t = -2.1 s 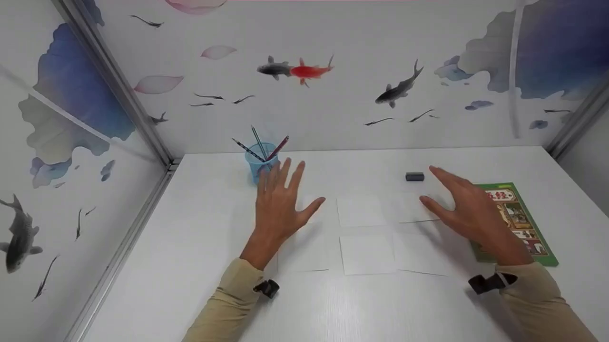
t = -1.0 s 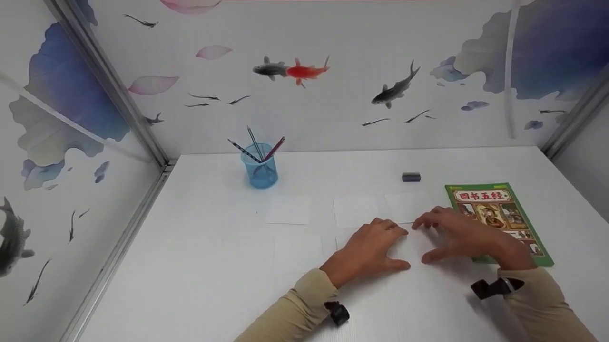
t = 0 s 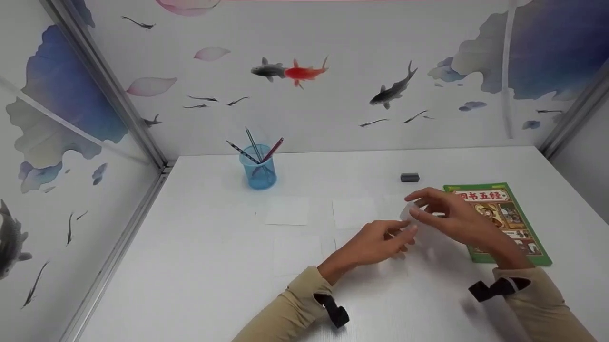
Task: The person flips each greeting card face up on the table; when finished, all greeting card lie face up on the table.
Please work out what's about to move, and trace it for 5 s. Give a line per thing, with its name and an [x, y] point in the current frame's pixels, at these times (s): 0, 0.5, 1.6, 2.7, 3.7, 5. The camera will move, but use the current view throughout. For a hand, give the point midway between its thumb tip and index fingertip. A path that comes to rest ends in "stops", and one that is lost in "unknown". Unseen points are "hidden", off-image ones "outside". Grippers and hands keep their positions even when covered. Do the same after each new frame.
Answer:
pink carnation greeting card: [417, 224] [407, 237] [418, 246] stops
red calligraphy card (桃李满天下): [363, 255] [363, 255] [363, 255] [363, 255] [363, 246] [356, 232]
left hand: [418, 233] [408, 232] [414, 248] [357, 249] [357, 247] [347, 221]
right hand: [410, 208] [409, 223] [420, 232] [376, 242] [367, 233] [372, 212]

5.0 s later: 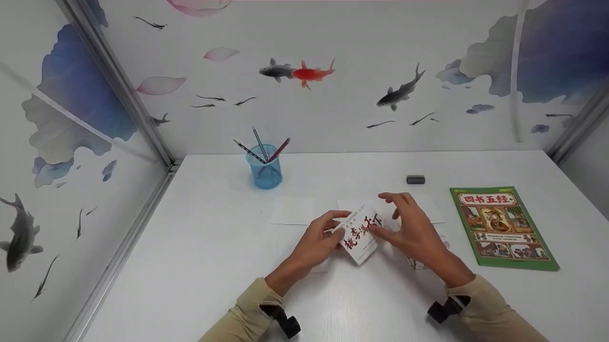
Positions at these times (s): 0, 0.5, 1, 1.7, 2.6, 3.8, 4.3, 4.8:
red calligraphy card (桃李满天下): [362, 233] [364, 248] stops
plum blossom greeting card: [304, 255] [304, 255] [304, 255] [304, 255] [304, 255] [311, 237] [305, 235] [305, 251]
left hand: [353, 222] [356, 241] [357, 247] [330, 245] [313, 260] [309, 222] [305, 222] [304, 239]
right hand: [377, 213] [372, 238] [376, 242] [367, 239] [318, 254] [321, 219] [326, 213] [318, 255]

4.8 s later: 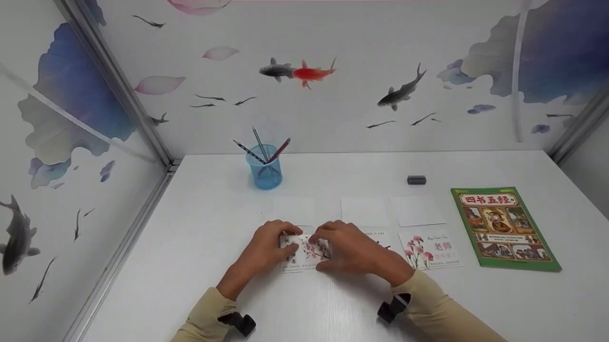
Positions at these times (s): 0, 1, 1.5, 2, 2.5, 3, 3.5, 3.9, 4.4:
red calligraphy card (老师您辛苦了): [419, 210] [419, 210] [419, 210] [419, 210] [418, 210] [413, 198] [402, 204] [405, 208] [405, 201]
left hand: [304, 240] [356, 225] [402, 221] [408, 222] [408, 222] [412, 214] [402, 201] [404, 206] [407, 207]
right hand: [319, 256] [379, 221] [432, 205] [430, 203] [418, 209] [423, 181] [397, 195] [408, 193] [414, 187]

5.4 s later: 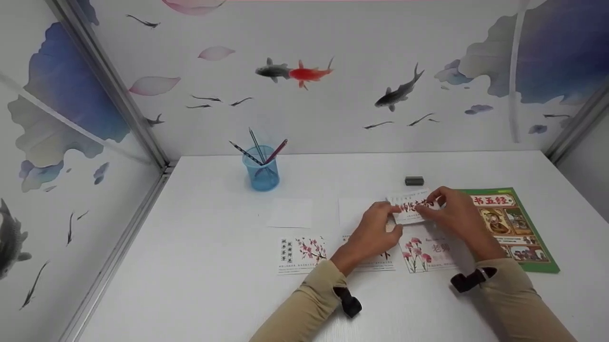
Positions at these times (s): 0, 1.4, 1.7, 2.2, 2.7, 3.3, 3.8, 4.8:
red calligraphy card (师恩难忘): [361, 212] [361, 212] [361, 212] [359, 210] [350, 203] [356, 215] [360, 204] [357, 206]
left hand: [405, 217] [339, 208] [345, 214] [348, 216] [346, 197] [355, 213] [346, 200] [347, 213]
right hand: [424, 206] [379, 205] [376, 208] [373, 204] [356, 200] [362, 204] [373, 191] [374, 209]

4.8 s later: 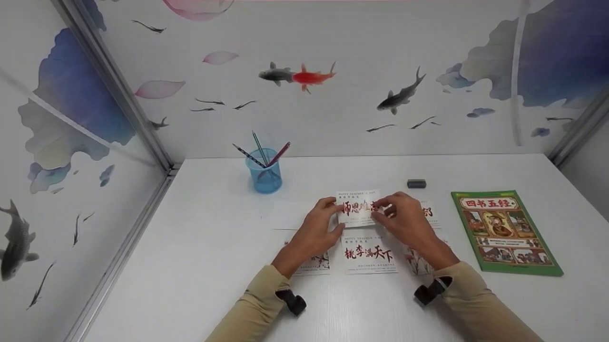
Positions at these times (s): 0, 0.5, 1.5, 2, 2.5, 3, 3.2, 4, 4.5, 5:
sunflower greeting card: [293, 215] [293, 215] [293, 215] [293, 215] [293, 215] [299, 214] [307, 215] [299, 213] [302, 199] [299, 209]
left hand: [350, 216] [348, 223] [315, 216] [293, 216] [297, 215] [303, 213] [306, 215] [300, 202] [299, 202] [292, 202]
right hand: [377, 212] [377, 221] [353, 218] [315, 211] [310, 214] [312, 215] [314, 205] [308, 202] [319, 198] [317, 198]

